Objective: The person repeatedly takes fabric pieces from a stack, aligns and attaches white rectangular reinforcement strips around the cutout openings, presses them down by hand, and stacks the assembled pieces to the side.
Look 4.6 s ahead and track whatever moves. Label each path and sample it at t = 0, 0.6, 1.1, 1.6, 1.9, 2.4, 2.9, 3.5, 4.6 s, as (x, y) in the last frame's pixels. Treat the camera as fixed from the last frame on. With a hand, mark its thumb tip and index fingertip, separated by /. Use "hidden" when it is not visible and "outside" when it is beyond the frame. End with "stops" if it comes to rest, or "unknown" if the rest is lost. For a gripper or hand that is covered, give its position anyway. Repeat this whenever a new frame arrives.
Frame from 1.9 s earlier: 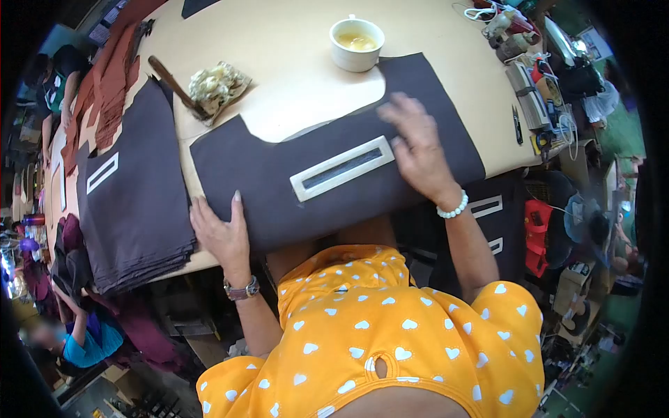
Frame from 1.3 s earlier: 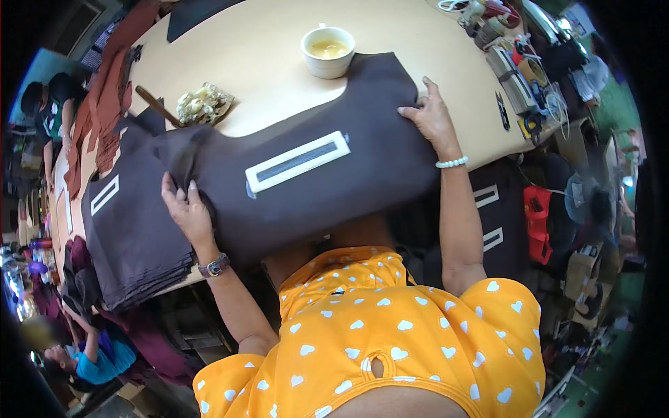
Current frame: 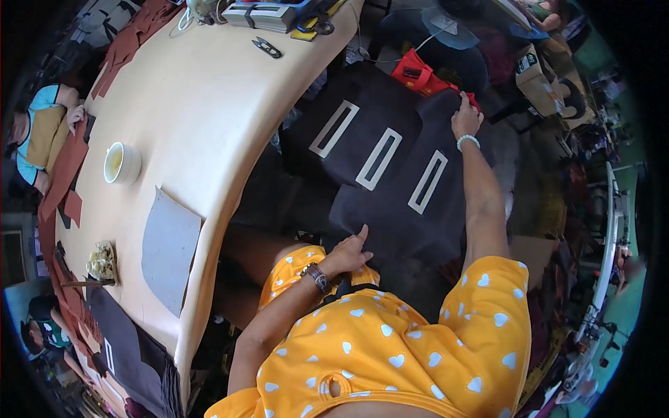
dark fabric panel with white rectangular frame: (428, 182) (412, 193) (389, 224) stops
dark fabric panel with white rectangular frame: (109, 355) (109, 355) (109, 355) (109, 355) (108, 358) (108, 359) (109, 352) (152, 292) (172, 251)
left hand: (370, 255)/(364, 225) (356, 250)/(345, 218) (229, 296)/(209, 276) (129, 327)/(125, 329) (133, 326)/(131, 327) (127, 336)/(128, 333) (142, 335)/(138, 329) (178, 302)/(158, 292) (176, 298)/(159, 290)
right hand: (458, 113)/(463, 93) (429, 115)/(450, 96) (389, 71)/(420, 64) (156, 215)/(143, 196) (160, 222)/(150, 192) (162, 220)/(151, 196) (139, 318)/(118, 277) (167, 182)/(145, 149) (110, 203)/(124, 165)

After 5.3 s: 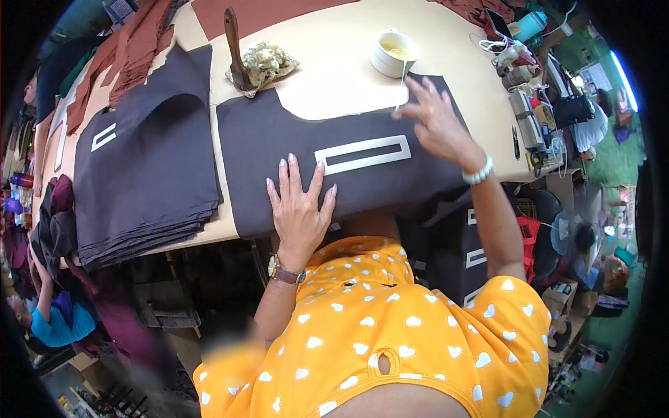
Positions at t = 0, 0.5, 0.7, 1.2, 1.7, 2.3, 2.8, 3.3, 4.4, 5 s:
left hand: (330, 191)/(321, 164) (331, 191)/(321, 165) (331, 190)/(321, 164) (331, 190)/(321, 164) (292, 180)/(269, 157) (290, 180)/(270, 159) (290, 179)/(270, 157) (299, 181)/(273, 159) (293, 180)/(270, 159) (256, 163)/(228, 158)
right hand: (425, 124)/(401, 115) (414, 170)/(396, 145) (407, 164)/(405, 138) (417, 164)/(407, 135) (398, 170)/(384, 139) (353, 178)/(336, 147) (350, 178)/(316, 160) (400, 179)/(402, 158) (352, 189)/(342, 160) (451, 136)/(470, 118)

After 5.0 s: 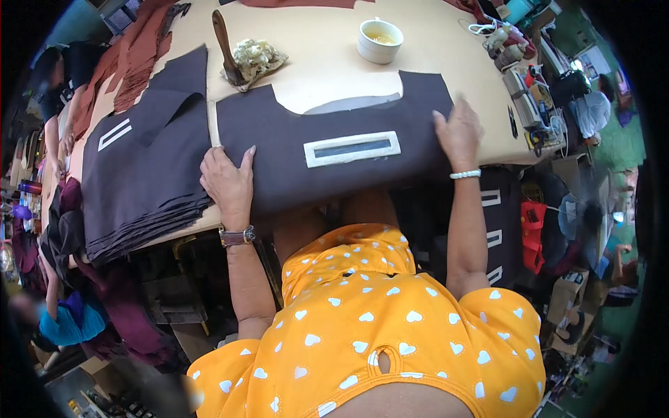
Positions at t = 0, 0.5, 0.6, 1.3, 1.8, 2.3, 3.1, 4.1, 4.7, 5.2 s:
dark fabric panel with white rectangular frame: (352, 148) (337, 151) (345, 155) (492, 290) (488, 206) (485, 201) stops
dark fabric panel with white rectangular frame: (116, 133) (116, 133) (116, 133) (116, 133) (116, 133) (116, 133) (116, 133) (119, 131) (127, 127) (134, 125)
left hand: (249, 150)/(223, 147) (226, 133)/(209, 112) (232, 138)/(211, 106) (460, 264)/(483, 252) (442, 207)/(446, 179) (433, 205)/(435, 175) (217, 133)/(204, 121) (190, 127)/(187, 130) (184, 117)/(189, 117) (188, 130)/(182, 120)
right hand: (441, 115)/(459, 95) (445, 131)/(466, 115) (457, 145)/(475, 125) (542, 281)/(553, 272) (538, 190)/(547, 183) (535, 173)/(548, 180) (430, 98)/(443, 85) (435, 99)/(445, 90) (433, 102)/(447, 92) (279, 142)/(285, 95)

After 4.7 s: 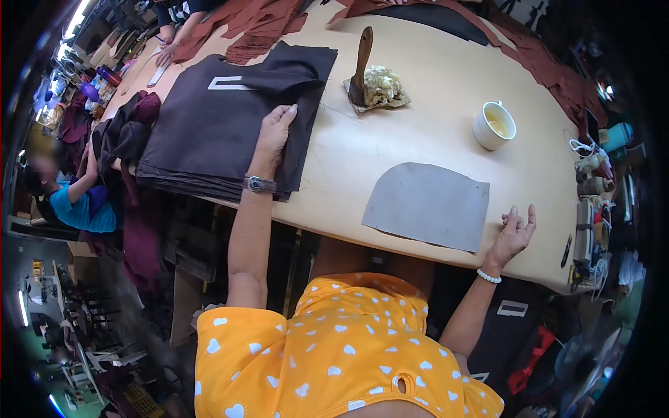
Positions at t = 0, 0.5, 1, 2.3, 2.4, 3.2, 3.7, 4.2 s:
dark fabric panel with white rectangular frame: (234, 84) (242, 86) (309, 139) (432, 207) stops
left hand: (295, 108)/(299, 110) (295, 123)/(293, 111) (397, 236)/(403, 224) unknown
right hand: (514, 208)/(528, 205) (377, 187)/(402, 147) (408, 162)/(431, 123) (473, 131)/(496, 126) (467, 123)/(492, 126) (521, 131)/(514, 123) (492, 236)/(476, 214) (472, 238)/(472, 209)

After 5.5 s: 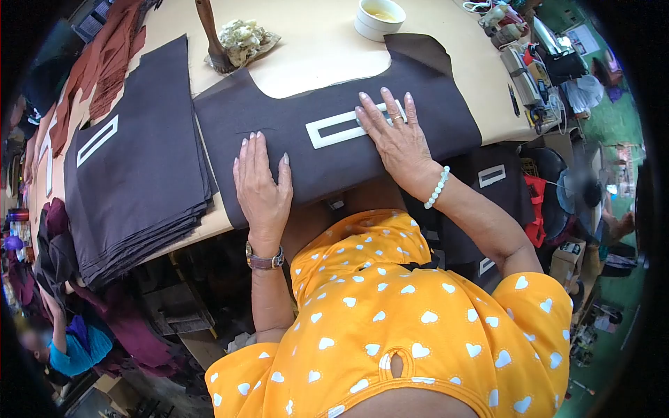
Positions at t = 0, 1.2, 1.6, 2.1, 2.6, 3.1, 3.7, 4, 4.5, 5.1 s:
dark fabric panel with white rectangular frame: (355, 124) (355, 124) (355, 123) (341, 119) (490, 268) (499, 250) (484, 222) (497, 220) stops
left hand: (282, 158)/(260, 133) (267, 156)/(240, 139) (235, 145)/(221, 153) (205, 144)/(198, 105) (474, 245)/(480, 236) (450, 256)/(465, 226) (446, 241)/(450, 205) (455, 231)/(457, 192) (277, 143)/(263, 120) (192, 142)/(183, 142)

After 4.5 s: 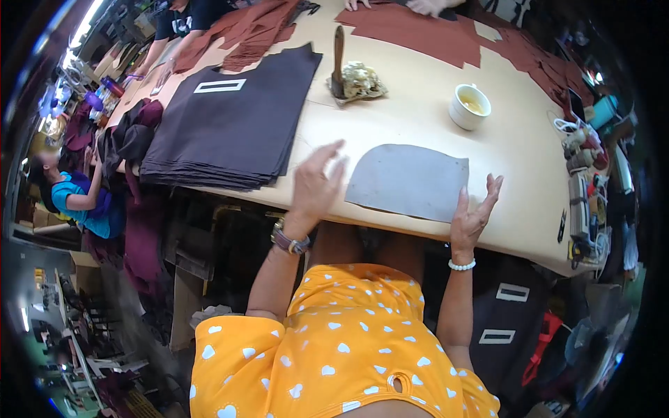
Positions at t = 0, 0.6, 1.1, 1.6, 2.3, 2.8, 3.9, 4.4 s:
dark fabric panel with white rectangular frame: (219, 86) (219, 86) (219, 85) (219, 85) (246, 92) (342, 153) (414, 178) (412, 180)
left hand: (342, 162)/(342, 142) (289, 132)/(283, 128) (285, 131)/(282, 127) (280, 124)/(277, 121) (303, 144)/(304, 144) (430, 273)/(432, 262) (377, 195)/(370, 162) (379, 196)/(369, 160)
right hand: (466, 190)/(501, 176) (466, 191)/(495, 175) (466, 191)/(496, 176) (467, 191)/(495, 177) (366, 171)/(393, 137) (450, 169)/(471, 142) (499, 133)/(515, 116) (450, 97)/(470, 104)

